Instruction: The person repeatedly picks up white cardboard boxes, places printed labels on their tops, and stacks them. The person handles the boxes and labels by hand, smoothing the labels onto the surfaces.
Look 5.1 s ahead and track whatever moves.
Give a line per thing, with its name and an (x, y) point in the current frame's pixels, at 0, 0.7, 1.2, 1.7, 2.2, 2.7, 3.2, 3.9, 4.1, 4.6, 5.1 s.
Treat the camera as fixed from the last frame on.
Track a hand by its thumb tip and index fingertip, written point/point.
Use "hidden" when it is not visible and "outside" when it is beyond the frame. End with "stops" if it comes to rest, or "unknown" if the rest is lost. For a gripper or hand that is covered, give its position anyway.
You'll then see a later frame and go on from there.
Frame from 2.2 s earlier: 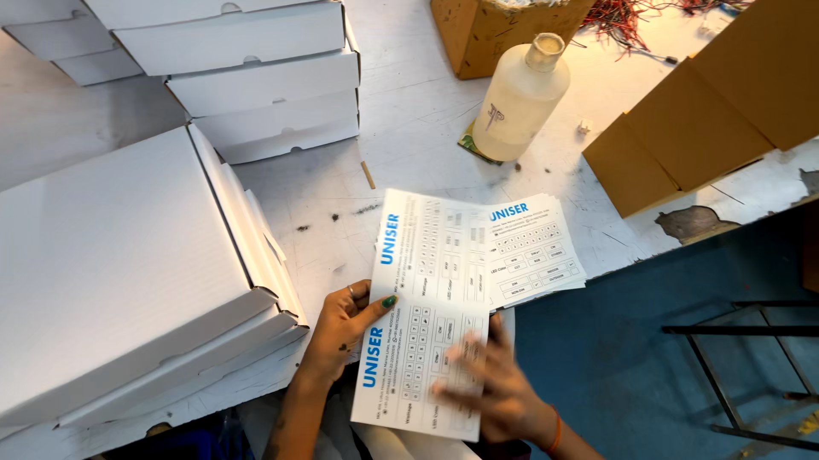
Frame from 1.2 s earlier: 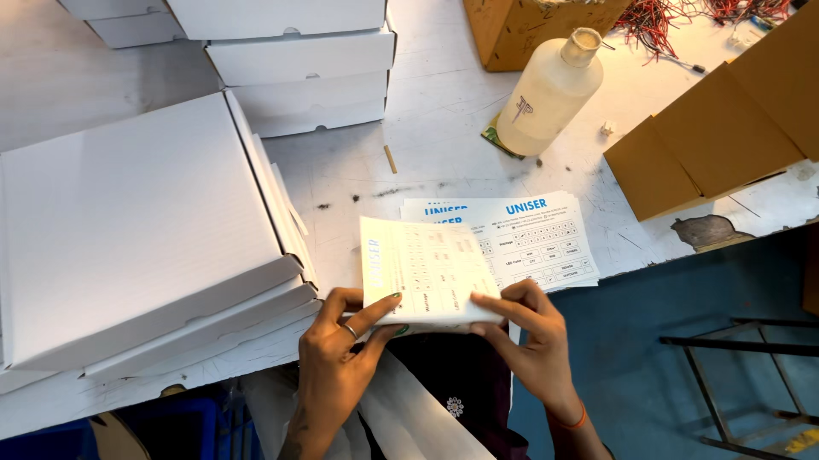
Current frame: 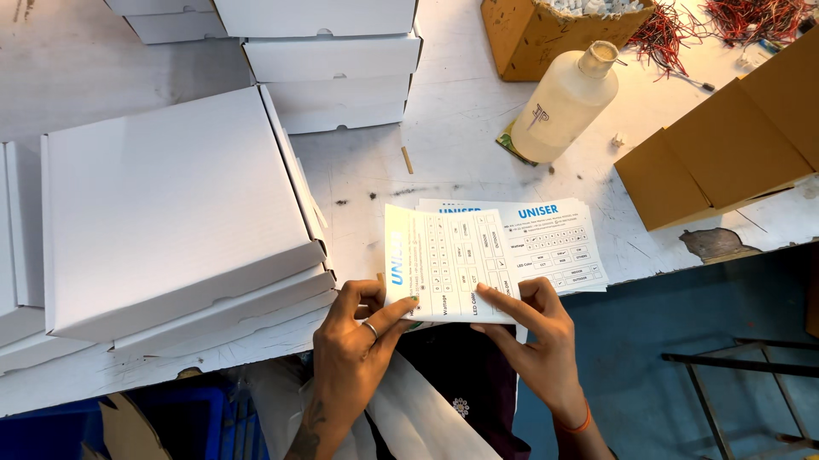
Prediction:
printed UNISER sticker label: (448, 264) (446, 322) (441, 324) (432, 327) (437, 308) (421, 310) (439, 313) (764, 255) (775, 276) (584, 226) (503, 204)
label backing sheet with second UNISER label: (442, 325) (441, 324) (440, 327) (431, 334) (434, 311) (434, 347) (432, 354) (431, 256) (429, 223) (408, 208) (408, 208)
left hand: (411, 324)/(414, 298) (417, 327)/(420, 318) (393, 328)/(389, 316) (403, 333)/(379, 326) (401, 331)/(371, 316) (418, 344)/(414, 336) (421, 344)/(413, 332) (404, 249)/(407, 241) (410, 202)/(405, 195) (473, 265)/(475, 250) (477, 247)/(474, 231)
right hand: (474, 331)/(484, 284) (470, 327)/(471, 305) (482, 324)/(485, 309) (484, 323)/(488, 310) (491, 318)/(499, 307) (463, 346)/(462, 317) (469, 311)/(471, 315) outside/(806, 264) outside (638, 253)/(630, 254) (468, 267)/(482, 248)

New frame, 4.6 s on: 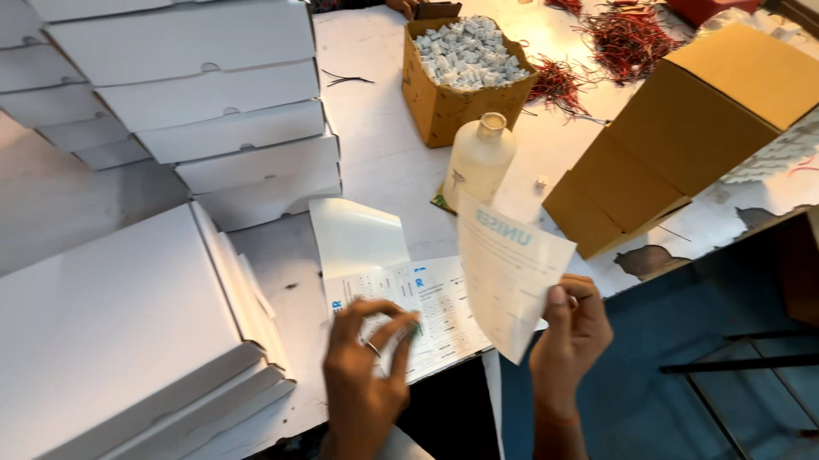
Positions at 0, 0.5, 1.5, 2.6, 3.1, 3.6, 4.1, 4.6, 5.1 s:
printed UNISER sticker label: (508, 275) (400, 284) (17, 319) (50, 284) (92, 288) (104, 288) (108, 292) (110, 294) (130, 280)
left hand: (410, 332)/(408, 318) (389, 325)/(383, 310) outside outside (35, 258)/(27, 265) (51, 265)/(43, 271) (54, 269)/(43, 278) (72, 280)/(50, 256) (154, 263)/(113, 230)
right hand: (558, 292)/(552, 294) (399, 338)/(406, 319) (262, 280)/(288, 217) (162, 279)/(181, 203) (180, 277)/(203, 201) (189, 282)/(206, 203) (191, 286)/(202, 207) (193, 287)/(201, 211) (200, 255)/(203, 223)

